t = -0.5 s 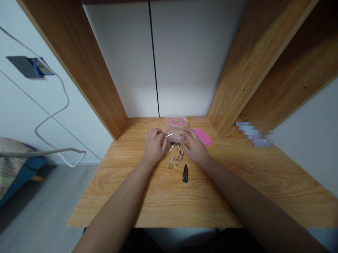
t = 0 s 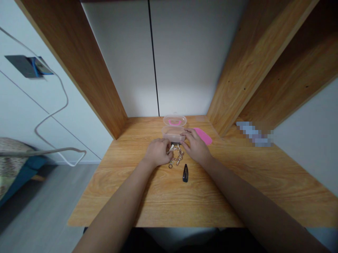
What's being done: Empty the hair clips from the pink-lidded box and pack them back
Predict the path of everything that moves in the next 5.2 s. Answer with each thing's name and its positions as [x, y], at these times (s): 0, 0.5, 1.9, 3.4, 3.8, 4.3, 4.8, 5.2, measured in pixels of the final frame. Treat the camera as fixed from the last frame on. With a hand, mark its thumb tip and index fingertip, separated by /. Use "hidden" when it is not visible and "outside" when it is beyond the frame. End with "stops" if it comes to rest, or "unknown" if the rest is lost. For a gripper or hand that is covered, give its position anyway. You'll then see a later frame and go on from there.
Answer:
silver decorated hair clip: [171, 148] [171, 149] [165, 133] [171, 138] stops
slim black hair clip: [176, 143] [176, 143] [176, 143] hidden [176, 148] [175, 145] [183, 161] [183, 161]
left hand: [170, 152]/[169, 149] [173, 151]/[172, 148] [164, 136]/[163, 135] [179, 152]/[182, 152] [176, 152]/[179, 149] [172, 148]/[176, 144] [179, 158]/[183, 160] [182, 161]/[182, 161]

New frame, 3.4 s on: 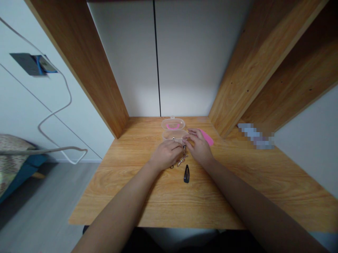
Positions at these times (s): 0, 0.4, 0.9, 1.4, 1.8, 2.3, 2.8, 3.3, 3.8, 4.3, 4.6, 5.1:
slim black hair clip: hidden [179, 148] [178, 145] [186, 161] [187, 161] [181, 154] [187, 162] stops
black teardrop snap clip: [186, 174] [186, 174] [186, 174] [186, 174] [186, 174] [186, 174] [186, 174] [187, 176] [186, 164] stops
left hand: [181, 152]/[184, 152] [177, 152]/[181, 149] [173, 148]/[178, 145] [181, 158]/[184, 160] [183, 161]/[183, 162] [181, 156]/[181, 156] [185, 163]/[189, 165] [184, 174]/[193, 173] [181, 164]/[183, 163] [186, 155]/[187, 155] [187, 156]/[190, 158] [189, 162]/[191, 162]

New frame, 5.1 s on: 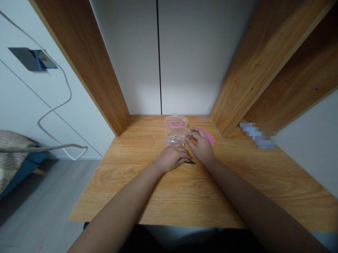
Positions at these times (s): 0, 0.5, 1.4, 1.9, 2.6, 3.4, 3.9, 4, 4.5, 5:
slim black hair clip: [190, 162] [187, 159] [187, 161] [189, 162] [188, 163] [188, 166] [177, 134] [174, 131] [173, 132] [173, 136]
black teardrop snap clip: [189, 162] [187, 161] [188, 164] [189, 163] [188, 164] [188, 166] [177, 134] [174, 131] [173, 132] [173, 136]
left hand: [190, 161]/[192, 160] [181, 163]/[186, 160] [180, 162]/[188, 158] [183, 164]/[190, 160] [181, 163]/[191, 158] [183, 162]/[190, 161] [169, 138]/[172, 139] [167, 136]/[170, 138] [165, 136]/[168, 137] [170, 138]/[173, 139]

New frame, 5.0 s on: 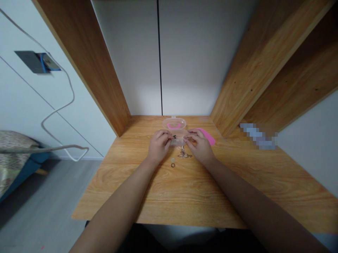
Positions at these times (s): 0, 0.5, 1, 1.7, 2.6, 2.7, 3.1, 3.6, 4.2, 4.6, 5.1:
gold chain-link hair clip: [185, 155] [185, 155] [186, 158] [189, 161] [177, 146] [177, 149] [178, 152] [181, 149] [183, 153] [182, 157] [180, 159]
gold looped hair clip: [183, 150] [183, 150] [183, 150] [183, 150] [183, 150] [183, 150] [183, 150] [183, 150] [183, 150] [184, 160] [181, 161]
left hand: [170, 139]/[174, 140] [186, 159]/[189, 153] [188, 166]/[188, 156] [188, 163]/[185, 162] [178, 150]/[177, 150] [176, 151]/[175, 152] [176, 154]/[174, 154] [181, 153]/[182, 151] [185, 157]/[185, 154] [183, 162]/[184, 159] [176, 161]/[184, 161]

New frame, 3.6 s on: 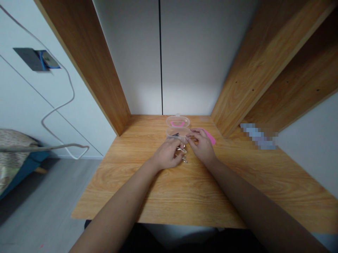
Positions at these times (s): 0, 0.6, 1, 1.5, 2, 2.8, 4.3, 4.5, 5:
gold chain-link hair clip: [182, 149] [184, 153] [182, 157] [180, 159] [183, 155] [181, 160] [174, 134] [174, 134] [175, 137]
gold looped hair clip: [184, 159] [184, 159] [184, 160] [181, 161] [184, 157] [182, 163] [175, 135] stops
left hand: [181, 153]/[182, 151] [185, 157]/[186, 154] [183, 162]/[184, 158] [177, 160]/[185, 160] [182, 157]/[185, 156] [178, 155]/[185, 158] [169, 136]/[170, 132] [169, 135]/[170, 131] [167, 135]/[169, 129]

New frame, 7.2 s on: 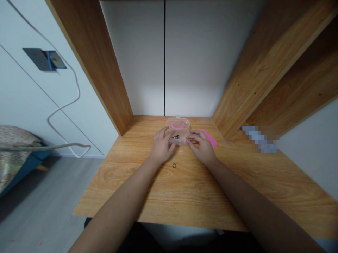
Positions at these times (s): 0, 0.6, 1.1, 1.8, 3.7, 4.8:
clear plastic box with pink handle: [178, 133] [178, 133] [187, 127] [192, 122] [179, 132] [178, 132]
pink oval tray: [210, 138] [210, 138] [205, 138] [189, 136] [172, 125] [167, 124]
left hand: [176, 142]/[176, 132] [183, 149]/[187, 147] [201, 163]/[202, 152] [186, 143]/[187, 141] [161, 140]/[165, 135] [167, 137]/[163, 125]
right hand: [189, 141]/[186, 139] [190, 139]/[187, 138] [199, 134]/[195, 131] [202, 133]/[200, 130] [189, 139]/[187, 139] [188, 140]/[187, 140]

